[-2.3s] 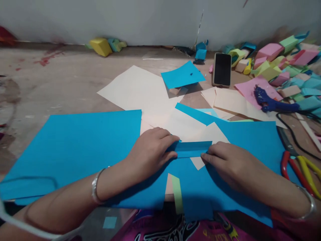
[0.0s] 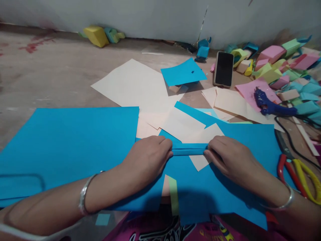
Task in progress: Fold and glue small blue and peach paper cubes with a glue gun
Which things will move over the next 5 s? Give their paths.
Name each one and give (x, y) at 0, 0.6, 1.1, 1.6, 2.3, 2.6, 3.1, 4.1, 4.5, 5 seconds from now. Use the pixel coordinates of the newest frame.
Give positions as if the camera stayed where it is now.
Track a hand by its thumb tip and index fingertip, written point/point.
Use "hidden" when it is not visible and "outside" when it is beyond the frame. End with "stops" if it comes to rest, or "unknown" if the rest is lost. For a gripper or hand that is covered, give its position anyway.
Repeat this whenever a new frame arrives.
folded blue paper strip: (186, 149) (185, 149) (186, 150) (186, 150) (186, 150) (187, 150) (186, 150) (189, 155) stops
left hand: (172, 153)/(166, 155) (171, 150)/(166, 152) (173, 150)/(167, 152) (172, 163)/(174, 165) (165, 166)/(166, 169) (160, 164)/(161, 168) (166, 163)/(153, 171) (173, 158)/(173, 159) (174, 160)/(175, 159) (178, 156)/(179, 153)
right hand: (206, 152)/(213, 157) (207, 153)/(213, 159) (209, 152)/(209, 155) (209, 163)/(198, 158) (224, 165)/(209, 155) (232, 170)/(211, 156) (231, 167)/(215, 155) (211, 162)/(207, 162) (212, 160)/(204, 153) (203, 160)/(199, 150)

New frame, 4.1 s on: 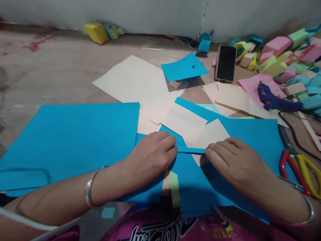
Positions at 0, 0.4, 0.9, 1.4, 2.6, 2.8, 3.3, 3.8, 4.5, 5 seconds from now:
folded blue paper strip: (189, 150) (190, 150) (191, 149) (190, 158) (187, 157) (188, 161) (182, 154) (191, 154) (156, 121) (164, 130)
left hand: (173, 153)/(173, 153) (174, 154)/(175, 154) (178, 151)/(179, 148) (184, 160)/(183, 157) (178, 158)/(170, 171) (183, 172)/(182, 164) (177, 160)/(173, 164) (177, 159)/(169, 168) (177, 130)/(177, 135) (178, 135)/(174, 143)
right hand: (211, 156)/(207, 156) (212, 155)/(204, 148) (203, 154)/(199, 144) (204, 160)/(200, 164) (213, 153)/(211, 161) (207, 159)/(206, 165) (189, 157)/(195, 162) (215, 163)/(236, 176) (179, 141)/(183, 154) (192, 153)/(179, 153)

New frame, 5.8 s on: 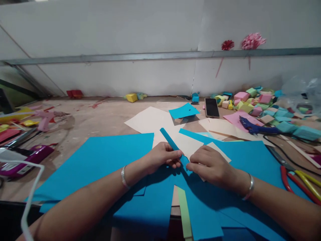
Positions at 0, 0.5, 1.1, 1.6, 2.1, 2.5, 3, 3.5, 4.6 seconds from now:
folded blue paper strip: (176, 149) (176, 150) (181, 158) (190, 160) (191, 162) (189, 158) (186, 158) (187, 148) (190, 150)
left hand: (186, 153)/(182, 161) (186, 154)/(182, 163) (185, 153)/(185, 163) (185, 152)/(183, 160) (188, 156)/(185, 165) (188, 158)/(190, 166) (190, 163)/(193, 165) (182, 149)/(188, 148) (182, 152)/(188, 149)
right hand: (192, 165)/(189, 169) (192, 167)/(188, 169) (194, 175)/(191, 179) (197, 165)/(197, 170) (197, 174)/(196, 181) (194, 157)/(192, 160) (192, 158)/(189, 158) (199, 157)/(194, 150) (195, 154)/(195, 152)

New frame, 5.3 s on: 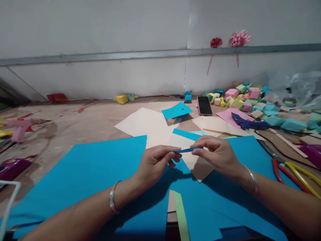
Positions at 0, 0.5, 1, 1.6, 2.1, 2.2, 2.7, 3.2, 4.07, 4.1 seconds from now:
folded blue paper strip: (185, 151) (185, 150) (183, 154) (185, 154) (184, 155) (184, 154) (188, 162) (189, 165) (188, 162) (188, 162)
left hand: (175, 153)/(182, 150) (175, 153)/(181, 153) (180, 163)/(183, 149) (179, 156)/(181, 164) (183, 157)/(182, 163) (182, 156)/(182, 162) (183, 163)/(185, 173) (184, 166)/(183, 174) (182, 161)/(179, 175) (182, 161)/(179, 176)
right hand: (191, 151)/(191, 151) (192, 150)/(191, 151) (192, 154)/(189, 155) (191, 152)/(191, 159) (192, 153)/(192, 157) (191, 152)/(191, 157) (187, 168)/(178, 163) (190, 169)/(181, 171) outside outside

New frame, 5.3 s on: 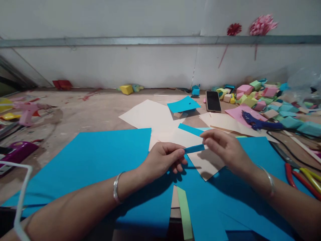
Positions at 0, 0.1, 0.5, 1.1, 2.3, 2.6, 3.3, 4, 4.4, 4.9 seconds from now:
folded blue paper strip: (193, 149) (192, 151) (192, 154) (192, 155) (191, 155) (191, 155) (192, 155) (192, 150) (188, 147) (184, 148)
left hand: (187, 151)/(188, 158) (187, 153)/(188, 159) (186, 156)/(190, 155) (187, 160)/(191, 158) (185, 156)/(189, 157) (185, 157)/(190, 157) (189, 164)/(195, 156) (189, 159)/(197, 155) (187, 154)/(194, 151) (186, 155)/(192, 152)
right hand: (205, 141)/(203, 142) (198, 149)/(196, 145) (199, 154)/(197, 155) (199, 154)/(198, 156) (199, 155)/(198, 158) (200, 155)/(198, 158) (198, 153)/(196, 158) (196, 151)/(191, 150) (193, 157)/(184, 143) (190, 170)/(185, 140)

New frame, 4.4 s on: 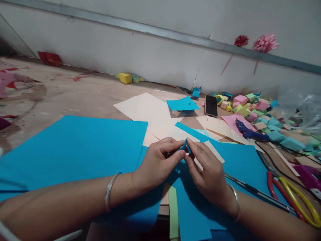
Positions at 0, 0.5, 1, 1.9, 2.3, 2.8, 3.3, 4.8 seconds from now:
folded blue paper strip: (186, 145) (182, 146) (181, 146) (185, 155) (186, 157) (186, 155) stops
left hand: (185, 152)/(191, 150) (183, 153)/(189, 151) (184, 155)/(187, 141) (181, 155)/(188, 146) (187, 162)/(189, 150) (186, 160)/(182, 159) (186, 157)/(183, 158) (187, 156)/(184, 156)
right hand: (189, 157)/(183, 140) (184, 169)/(185, 138) (190, 167)/(184, 139) (189, 158)/(192, 165) (193, 158)/(198, 170) (195, 156)/(192, 163) (193, 154)/(190, 159) (191, 156)/(189, 158)

